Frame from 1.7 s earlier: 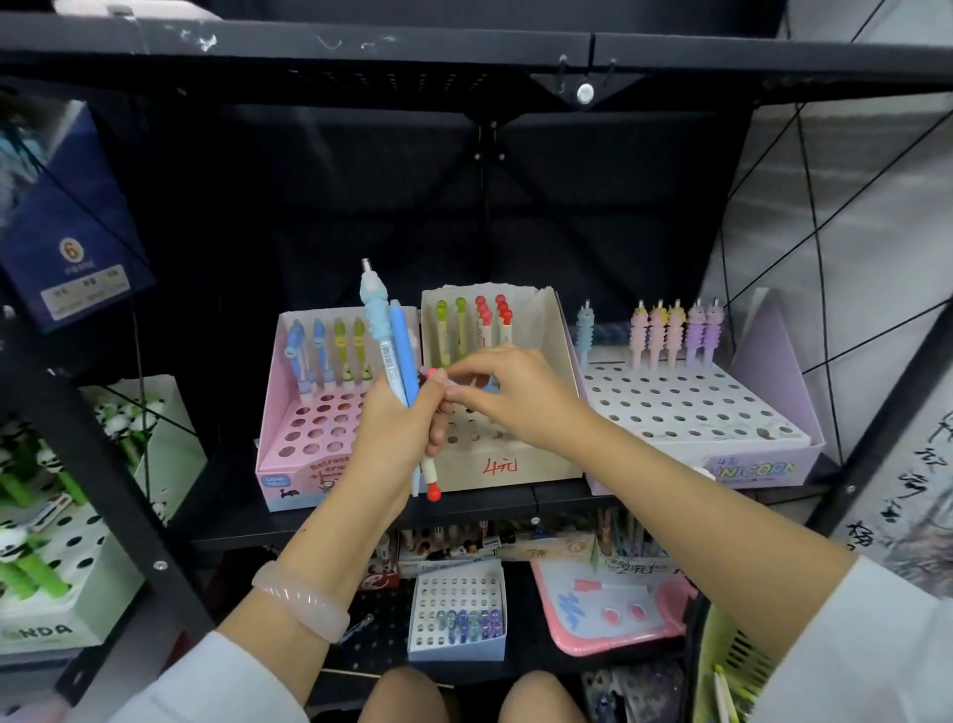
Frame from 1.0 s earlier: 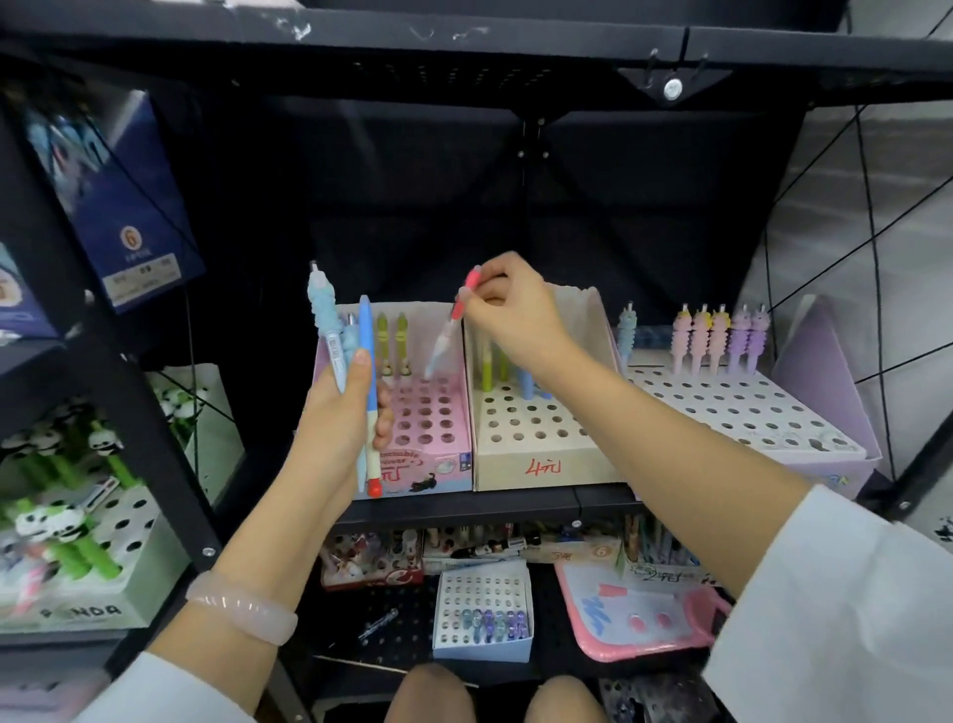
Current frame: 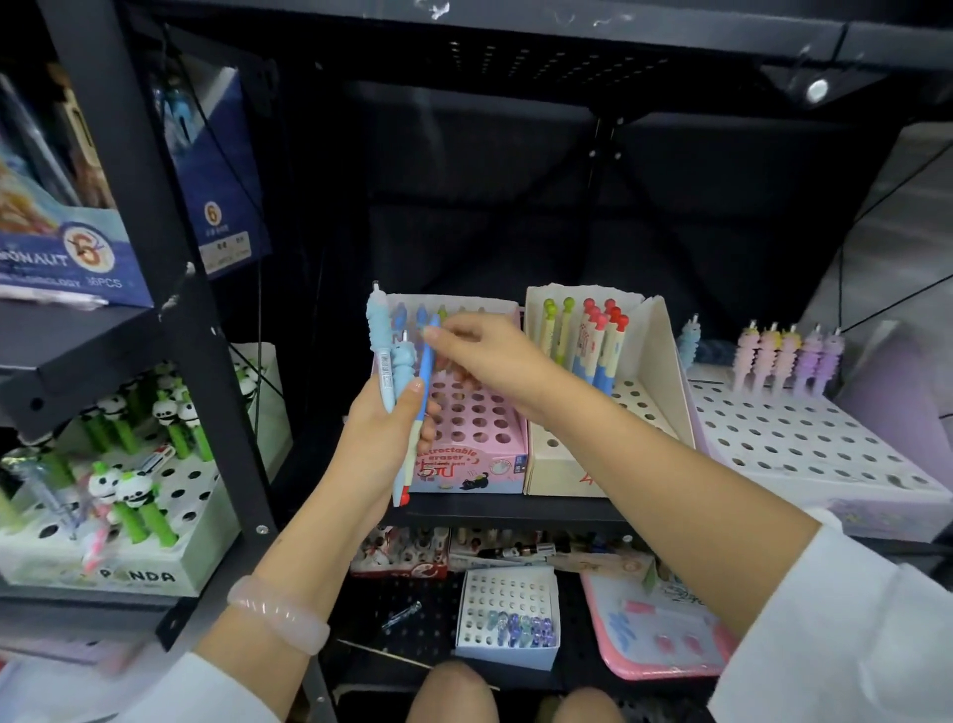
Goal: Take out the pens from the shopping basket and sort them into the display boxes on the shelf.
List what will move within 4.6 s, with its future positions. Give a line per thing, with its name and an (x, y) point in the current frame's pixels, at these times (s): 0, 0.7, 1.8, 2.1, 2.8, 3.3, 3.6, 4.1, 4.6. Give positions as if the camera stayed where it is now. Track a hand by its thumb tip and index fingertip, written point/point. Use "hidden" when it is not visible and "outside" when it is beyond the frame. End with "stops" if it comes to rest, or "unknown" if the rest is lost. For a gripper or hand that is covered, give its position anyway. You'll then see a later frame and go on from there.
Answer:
blue and cream pen with red ball top: (418, 414) (545, 383) (590, 364) (598, 362) stops
light blue unicorn pen: (404, 373) (511, 374) (535, 381) (547, 382) (760, 331) (719, 344) (698, 355) stops
light blue unicorn pen: (383, 346) (496, 344) (519, 360) (530, 358) (648, 368) (649, 362) (657, 363) (699, 352) (747, 339)
left hand: (415, 373)/(430, 364) (525, 378)/(539, 378) (542, 384)/(556, 386) (545, 381)/(563, 373) (651, 396)/(661, 399) (653, 378)/(667, 384) (658, 386)/(668, 388) (698, 377)/(709, 371) (705, 401)/(718, 374)
right hand: (422, 330)/(418, 348) (559, 402)/(546, 375) (580, 398)/(589, 408) (577, 353)/(567, 362) (799, 290)/(792, 296) (731, 321)/(737, 322) (704, 342)/(711, 344) (715, 323)/(708, 325) (767, 305)/(777, 301)

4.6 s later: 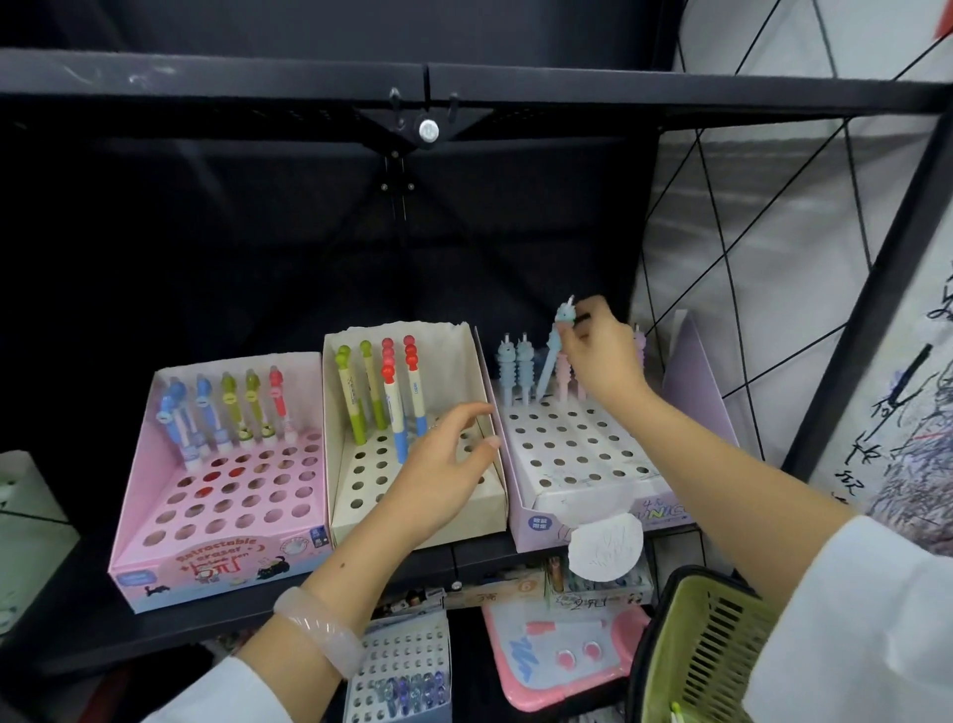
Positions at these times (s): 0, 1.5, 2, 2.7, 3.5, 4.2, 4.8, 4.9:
light blue unicorn pen: (554, 350) (545, 368) stops
white pen with green top: hidden hidden hidden hidden (791, 678) (865, 693) (824, 688) (816, 678)
white pen with green top: hidden hidden hidden hidden hidden (821, 651) outside outside
purple unicorn pen: hidden hidden hidden hidden (771, 691) (794, 678) (737, 608) (717, 594)
white pen with red top: hidden hidden hidden hidden hidden hidden (759, 624) (732, 607)
pink unicorn pen with yellow mane: hidden hidden hidden hidden hidden outside (732, 682) (722, 671)
left hand: (498, 429)/(504, 400) (527, 442)/(541, 408) (748, 700)/(759, 673) outside outside/(747, 715) outside/(799, 688) outside (794, 712)/(804, 721)
right hand: (561, 317)/(572, 311) (590, 389)/(575, 379) (810, 712)/(792, 707) outside outside (782, 707)/(767, 669) (801, 698)/(759, 665) (790, 696)/(745, 656)

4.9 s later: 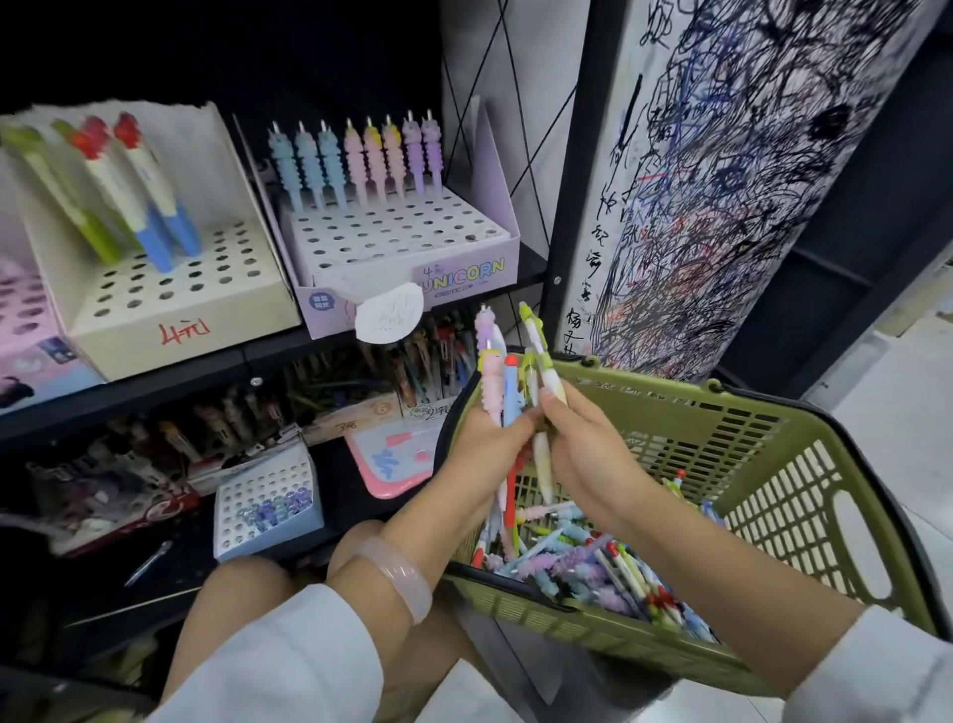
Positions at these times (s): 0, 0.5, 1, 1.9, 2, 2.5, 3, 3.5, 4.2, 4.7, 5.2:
white pen with green top: (545, 367) (504, 313) (238, 308) outside outside outside outside stops
white pen with green top: (539, 440) (475, 399) (225, 360) outside outside outside outside outside outside outside outside
purple unicorn pen: (487, 334) (418, 257) (124, 195) outside outside outside outside outside outside outside outside
white pen with red top: (499, 341) (437, 276) (140, 218) outside outside outside outside outside outside outside outside
red and blue pen with red ball top: (511, 432) (457, 391) (199, 365) outside outside outside outside outside outside outside outside
pink unicorn pen with yellow mane: (491, 391) (431, 338) (141, 298) outside outside outside outside outside outside outside outside
left hand: (541, 404)/(546, 406) (487, 362)/(494, 343) (238, 307)/(237, 304) outside outside outside outside outside outside outside outside
right hand: (535, 391)/(506, 373) (490, 353)/(473, 307) (221, 333)/(233, 276) outside outside outside outside outside outside outside outside

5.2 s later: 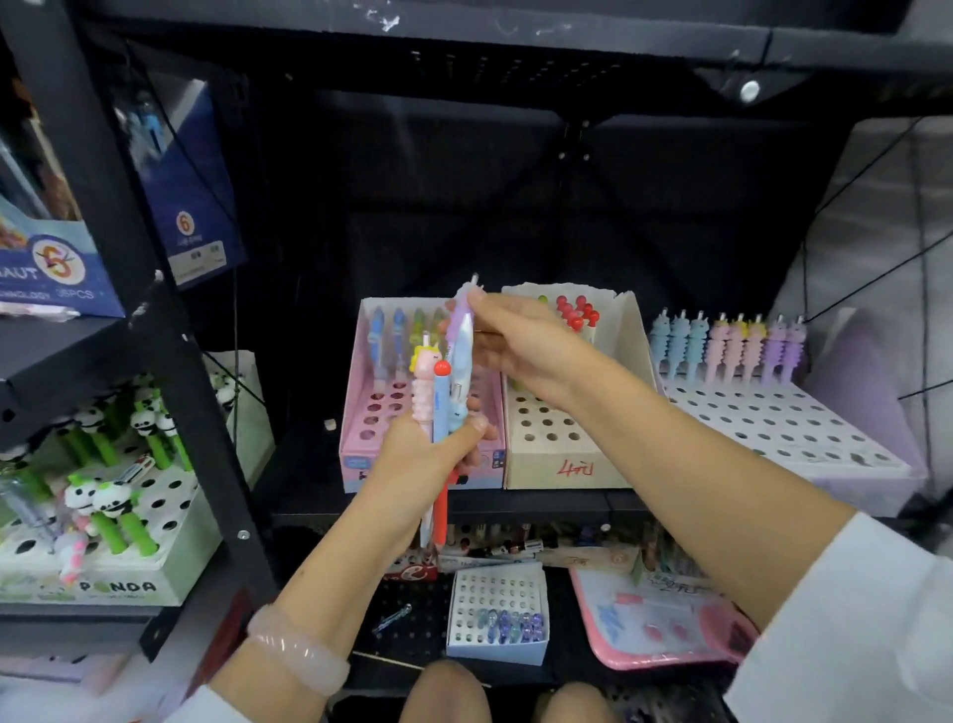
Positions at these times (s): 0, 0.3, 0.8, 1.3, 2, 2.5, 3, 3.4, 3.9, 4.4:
purple unicorn pen: (462, 316) (601, 313) (825, 330) (783, 362) stops
white pen with red top: (460, 380) (590, 378) (732, 363) (722, 365) (694, 339) (583, 418) (498, 339) (476, 315) (477, 338) (476, 343)
light blue unicorn pen: hidden hidden hidden hidden hidden (516, 358) (391, 427) (372, 451) (371, 454) (379, 436)
red and blue pen with red ball top: (441, 450) (568, 449) (697, 424) (696, 421) (610, 404) (502, 390) (374, 394) (359, 423) (361, 426) (363, 415)
pink unicorn pen with yellow mane: (424, 388) (558, 383) (686, 361) (681, 363) (580, 348) (485, 332) (347, 342) (339, 368) (341, 368) (339, 359)
left hand: (478, 414)/(484, 415) (604, 420)/(620, 426) (731, 388)/(744, 407) (728, 390)/(743, 401) (631, 356)/(635, 356) (532, 362)/(541, 362) (397, 355)/(399, 358) (384, 388)/(388, 386) (384, 387)/(390, 386) (389, 372)/(389, 366)
right hand: (464, 291)/(444, 319) (605, 300)/(584, 313) (842, 295)/(845, 304) (785, 351)/(788, 357) (731, 305)/(721, 321) (549, 364)/(529, 375) (480, 267)/(451, 299) (464, 270)/(469, 263) (480, 305)/(476, 299) (498, 308)/(480, 290)

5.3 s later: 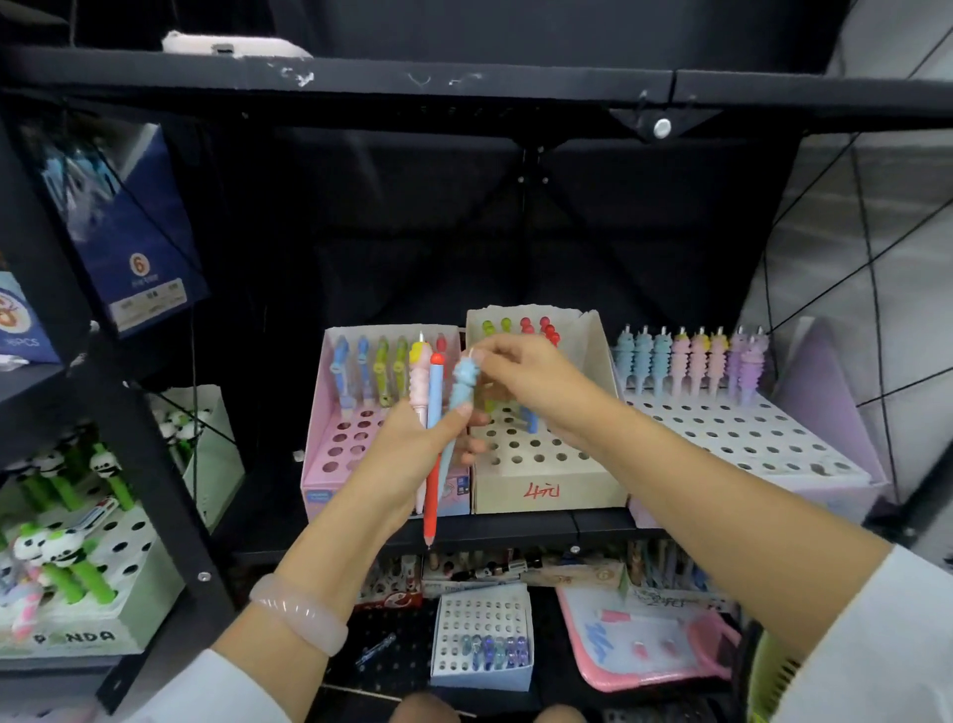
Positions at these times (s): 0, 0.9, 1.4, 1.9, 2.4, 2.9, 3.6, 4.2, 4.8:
light blue unicorn pen: (457, 408) (661, 347) (630, 364) stops
red and blue pen with red ball top: (433, 444) (589, 436) (582, 429) (580, 427) (564, 345) (464, 330) (572, 336) (516, 315) (513, 315)
pink unicorn pen with yellow mane: (420, 385) (567, 392) (562, 386) (556, 381) (434, 383) (365, 385) (454, 375) (475, 379) (461, 372)
left hand: (468, 400)/(473, 395) (595, 399)/(594, 409) (578, 397)/(589, 386) (578, 388)/(585, 372) (449, 397)/(447, 386) (365, 396)/(377, 387) (455, 393)/(455, 381) (474, 391)/(478, 381) (460, 386)/(465, 378)
right hand: (472, 353)/(457, 360) (672, 317)/(678, 312) (629, 348)/(634, 345) (573, 372)/(569, 385) (573, 299)/(572, 309) (476, 291)/(482, 295) (578, 307)/(589, 304) (568, 352)/(566, 350) (502, 285)/(500, 273)

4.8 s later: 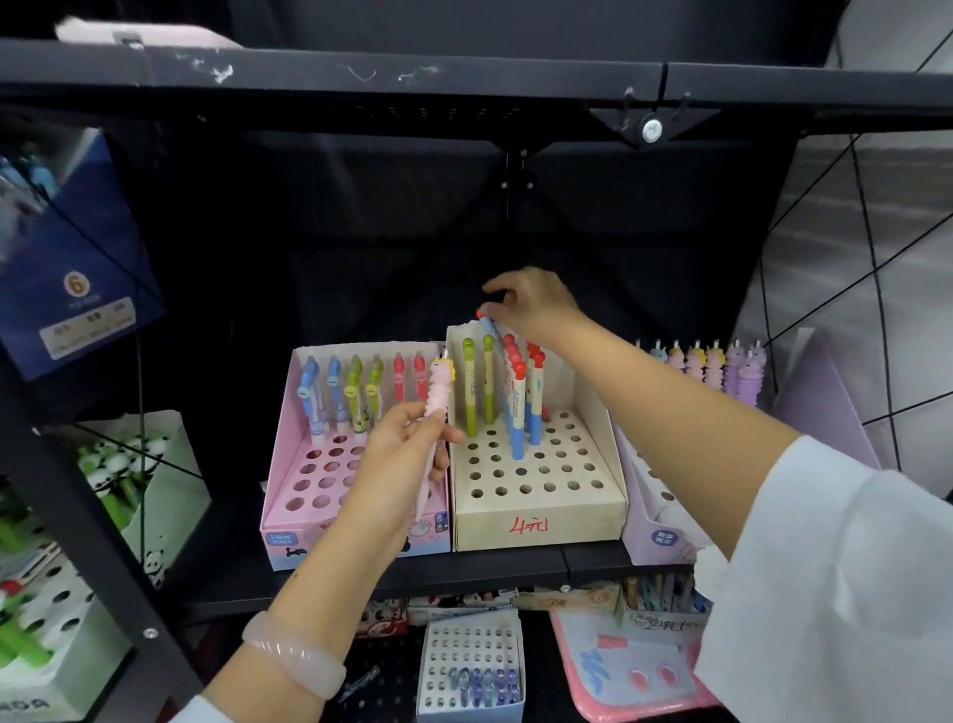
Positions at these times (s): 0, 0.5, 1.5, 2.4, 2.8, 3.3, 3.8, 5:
red and blue pen with red ball top: (496, 332) (562, 352) (540, 376) stops
pink unicorn pen with yellow mane: (438, 397) (459, 407) (582, 401) (700, 368) (682, 389) stops
left hand: (437, 413)/(442, 403) (458, 424)/(467, 417) (583, 416)/(582, 400) (608, 417)/(617, 391) (616, 434)/(612, 395) (842, 536)/(844, 487) outside outside
right hand: (484, 300)/(483, 285) (572, 294)/(575, 299) (584, 365)/(578, 374) (707, 321)/(700, 314) (690, 387)/(686, 365) (839, 545)/(809, 512) outside outside

